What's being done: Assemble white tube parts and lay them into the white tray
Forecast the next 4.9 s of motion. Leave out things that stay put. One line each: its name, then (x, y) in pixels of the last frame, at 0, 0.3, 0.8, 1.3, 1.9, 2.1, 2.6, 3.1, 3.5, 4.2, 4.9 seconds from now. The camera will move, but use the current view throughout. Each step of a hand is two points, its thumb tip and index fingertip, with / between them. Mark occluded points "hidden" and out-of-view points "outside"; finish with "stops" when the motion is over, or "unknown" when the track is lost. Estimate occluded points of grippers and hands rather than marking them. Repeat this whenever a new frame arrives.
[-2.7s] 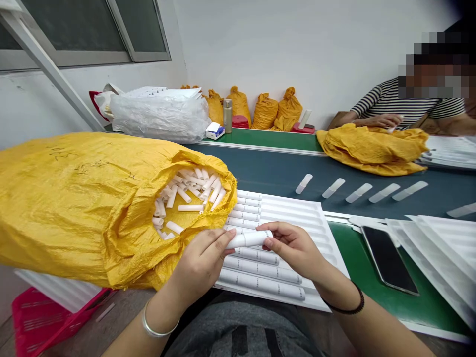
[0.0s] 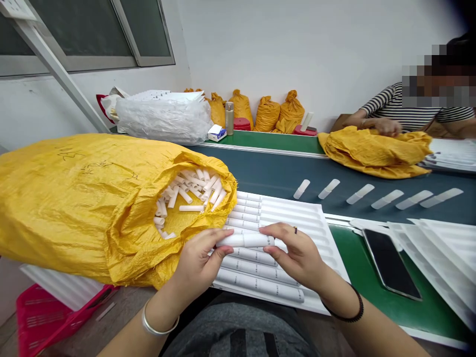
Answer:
white printed tube: (254, 240) (262, 202) (283, 184) (295, 188) stops
white printed tube: hidden hidden hidden (283, 238) hidden (254, 253) (254, 240) (240, 223) (280, 184) (300, 187) (300, 187)
white printed tube: hidden hidden hidden hidden hidden hidden hidden hidden hidden (271, 256) (243, 257)
plain white tube: hidden hidden (194, 207) (232, 230) (231, 244) (232, 244) (237, 244) (228, 241) hidden hidden hidden
plain white tube: hidden hidden hidden hidden hidden hidden hidden hidden hidden (207, 203) (226, 245)
left hand: (229, 247)/(235, 234) (214, 221)/(212, 201) (193, 209)/(196, 205) (232, 233)/(220, 215) (229, 251)/(234, 237) (225, 252)/(232, 237) (225, 253)/(239, 238) (235, 263)/(238, 234) (179, 210)/(180, 204) (205, 213)/(205, 212) (231, 256)/(234, 230)
right hand: (267, 248)/(259, 233) (266, 206)/(264, 200) (276, 197)/(282, 206) (275, 246)/(269, 233) (271, 245)/(264, 232) (269, 242)/(262, 231) (264, 239)/(258, 239) (255, 243)/(251, 235) (275, 193)/(277, 193) (280, 262)/(275, 259) (270, 251)/(259, 239)

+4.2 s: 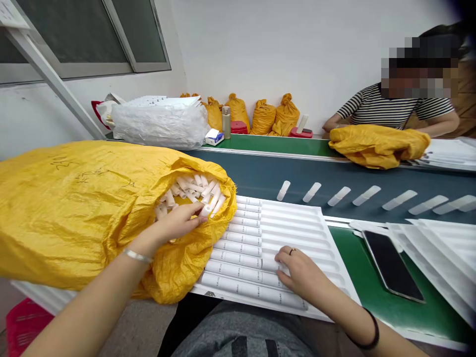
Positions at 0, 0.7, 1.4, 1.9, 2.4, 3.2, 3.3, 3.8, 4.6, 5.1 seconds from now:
white printed tube: (274, 264) (249, 280) (248, 268) (279, 187) (280, 189) (290, 193) stops
white printed tube: hidden hidden hidden hidden hidden (255, 193) (240, 208) hidden (217, 267) (269, 183)
plain white tube: (206, 209) (227, 254) (232, 257) hidden hidden hidden hidden hidden hidden hidden
plain white tube: hidden hidden hidden hidden hidden (195, 205) (201, 213) (216, 233) (217, 252) hidden
left hand: (205, 219)/(204, 219) (233, 265)/(235, 237) (230, 265)/(237, 249) unknown
right hand: (282, 267)/(277, 264) (273, 259)/(261, 247) (267, 251)/(257, 243) (275, 192)/(276, 191) (282, 193)/(289, 189) (255, 196)/(257, 194) (250, 205)/(248, 200) (264, 228)/(251, 216) (252, 250)/(244, 238) (265, 186)/(266, 185)

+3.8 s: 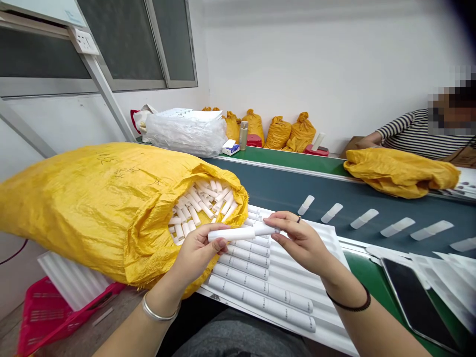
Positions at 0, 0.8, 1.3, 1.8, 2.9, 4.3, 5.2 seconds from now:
white printed tube: (266, 228) (249, 248) (284, 193) (332, 209) stops
white printed tube: hidden hidden hidden (268, 216) (257, 231) (255, 219) (316, 205)
plain white tube: (231, 234) (231, 251) hidden hidden hidden hidden hidden
plain white tube: hidden hidden hidden (212, 219) (233, 236) hidden hidden
left hand: (228, 238)/(228, 228) (236, 258)/(240, 244) (183, 217)/(186, 210) (210, 220)/(215, 212) (226, 240)/(230, 228) (224, 245)/(225, 219) (213, 227)/(215, 218)
right hand: (276, 235)/(265, 222) (263, 254)/(257, 242) (277, 198)/(279, 197) (274, 218)/(272, 217) (268, 237)/(261, 226) (260, 228)/(261, 221) (268, 226)/(267, 223)

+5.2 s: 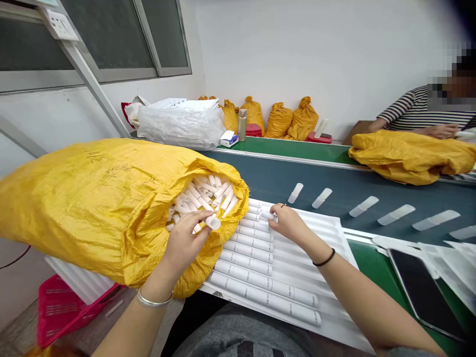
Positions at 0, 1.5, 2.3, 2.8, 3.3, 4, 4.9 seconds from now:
white printed tube: (268, 214) (249, 259) (288, 194) (331, 203) stops
white printed tube: hidden hidden hidden (265, 222) (261, 224) (253, 245) (308, 196)
plain white tube: (212, 222) (233, 249) hidden hidden hidden hidden hidden
plain white tube: hidden hidden hidden (217, 216) (231, 230) (232, 248) hidden
left hand: (212, 225)/(213, 216) (229, 257)/(235, 241) unknown
right hand: (270, 221)/(269, 217) (269, 246)/(263, 233) (283, 195)/(289, 196) (265, 228)/(265, 223) (274, 231)/(264, 221) (260, 252)/(251, 239) (289, 204)/(293, 207)

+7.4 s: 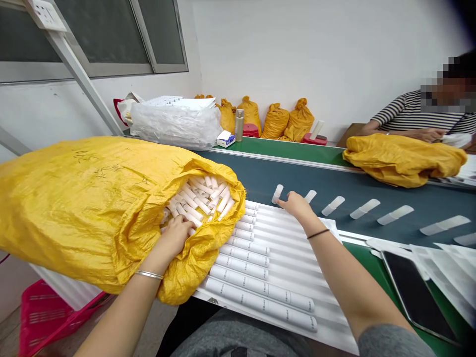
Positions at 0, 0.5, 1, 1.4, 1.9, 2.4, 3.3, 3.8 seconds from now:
white printed tube: (277, 193) (323, 209) stops
white printed tube: (301, 301) (301, 301) (282, 259) (269, 265) (262, 269) (279, 198) stops
plain white tube: hidden (207, 231) (246, 252) (241, 265) (238, 267) hidden hidden hidden
plain white tube: hidden hidden hidden hidden hidden hidden (202, 214) (234, 240)
left hand: (189, 231)/(195, 228) (210, 233)/(209, 222) (239, 255)/(235, 243) (240, 274)/(243, 258) (237, 276)/(242, 260) (203, 248)/(204, 226) (199, 217)/(203, 210) (228, 250)/(236, 233)
right hand: (278, 202)/(284, 202) (308, 305)/(297, 296) (287, 266)/(277, 248) (285, 266)/(278, 253) (276, 268)/(270, 255) (273, 202)/(273, 200) (266, 253)/(265, 254) (267, 249)/(262, 234)

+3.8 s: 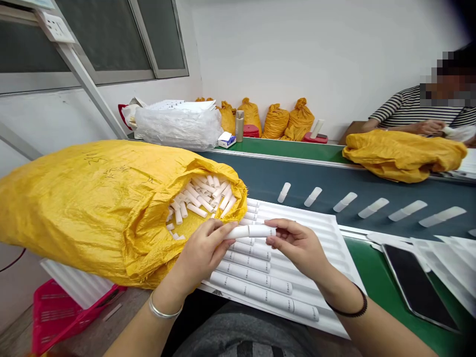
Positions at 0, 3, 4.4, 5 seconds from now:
white printed tube: (257, 231) (283, 256) (296, 191) (296, 191)
white printed tube: hidden hidden (265, 247) (267, 234)
plain white tube: (237, 232) (252, 260) hidden hidden
plain white tube: hidden hidden (221, 208) (240, 234)
right hand: (267, 239)/(263, 226) (278, 265)/(267, 246) (267, 253)/(262, 247) (279, 244)/(270, 231)

